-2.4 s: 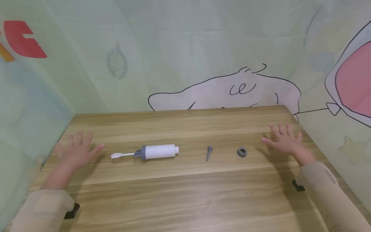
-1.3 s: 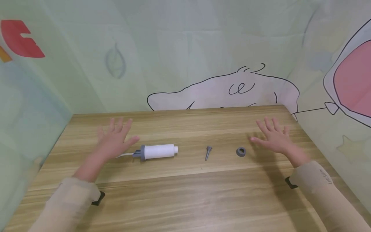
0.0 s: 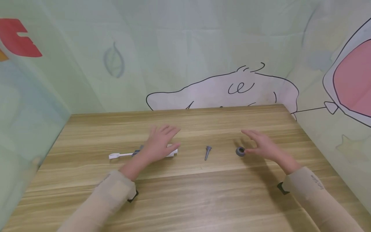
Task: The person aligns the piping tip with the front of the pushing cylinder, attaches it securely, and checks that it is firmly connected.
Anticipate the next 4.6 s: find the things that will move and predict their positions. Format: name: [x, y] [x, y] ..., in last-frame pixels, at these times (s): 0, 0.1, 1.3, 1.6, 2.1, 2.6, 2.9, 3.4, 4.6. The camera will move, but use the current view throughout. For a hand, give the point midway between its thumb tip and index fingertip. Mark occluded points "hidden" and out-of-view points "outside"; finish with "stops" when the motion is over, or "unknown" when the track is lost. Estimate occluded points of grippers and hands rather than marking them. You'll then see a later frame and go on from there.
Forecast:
gray coupler ring: [241, 151] [241, 151] [241, 151] [241, 151] [240, 150] [240, 151] [240, 151] [239, 151] [235, 144]
left hand: [173, 136] [176, 136] [196, 146] [198, 146] [201, 146] [203, 147] [203, 148] [202, 148] [201, 141]
right hand: [235, 140] [235, 141] [233, 149] [232, 149] [232, 150] [231, 151] [231, 151] [232, 150] [229, 144]

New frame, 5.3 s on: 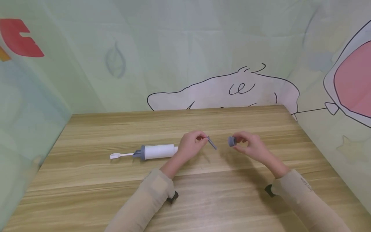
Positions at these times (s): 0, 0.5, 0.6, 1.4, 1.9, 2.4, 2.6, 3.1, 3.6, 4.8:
narrow gray piping tip: [212, 142] [213, 140] [214, 140] [215, 141] [223, 144] stops
gray coupler ring: [231, 141] [227, 142] [226, 142] [220, 143] [218, 142] [217, 142] [217, 142] [216, 144] stops
left hand: [201, 139] [201, 136] [201, 136] [205, 139] [207, 142] [207, 144] [208, 145] [208, 147] [207, 148] [173, 143]
right hand: [225, 142] [220, 142] [219, 142] [213, 143] [211, 142] [210, 142] [210, 143] [210, 144] stops

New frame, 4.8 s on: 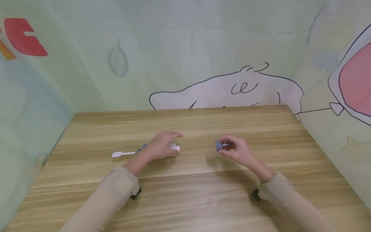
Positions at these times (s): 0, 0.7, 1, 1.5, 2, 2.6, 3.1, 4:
white plunger cylinder: [160, 150] [160, 150] [160, 150] [160, 150] [163, 152] [172, 151] [180, 152] [186, 152]
narrow gray piping tip: [225, 145] [226, 145] [227, 146] [226, 146] [226, 147] [224, 147] [222, 148] [216, 150]
gray coupler ring: [219, 146] [219, 146] [219, 146] [219, 147] [219, 147] [217, 148] [215, 148] [209, 150]
left hand: [175, 143] [162, 145] [158, 146] [155, 150] [158, 153] [167, 152] [174, 152] [180, 153]
right hand: [211, 146] [212, 147] [212, 147] [212, 147] [212, 147] [210, 147] [208, 148] [202, 151]

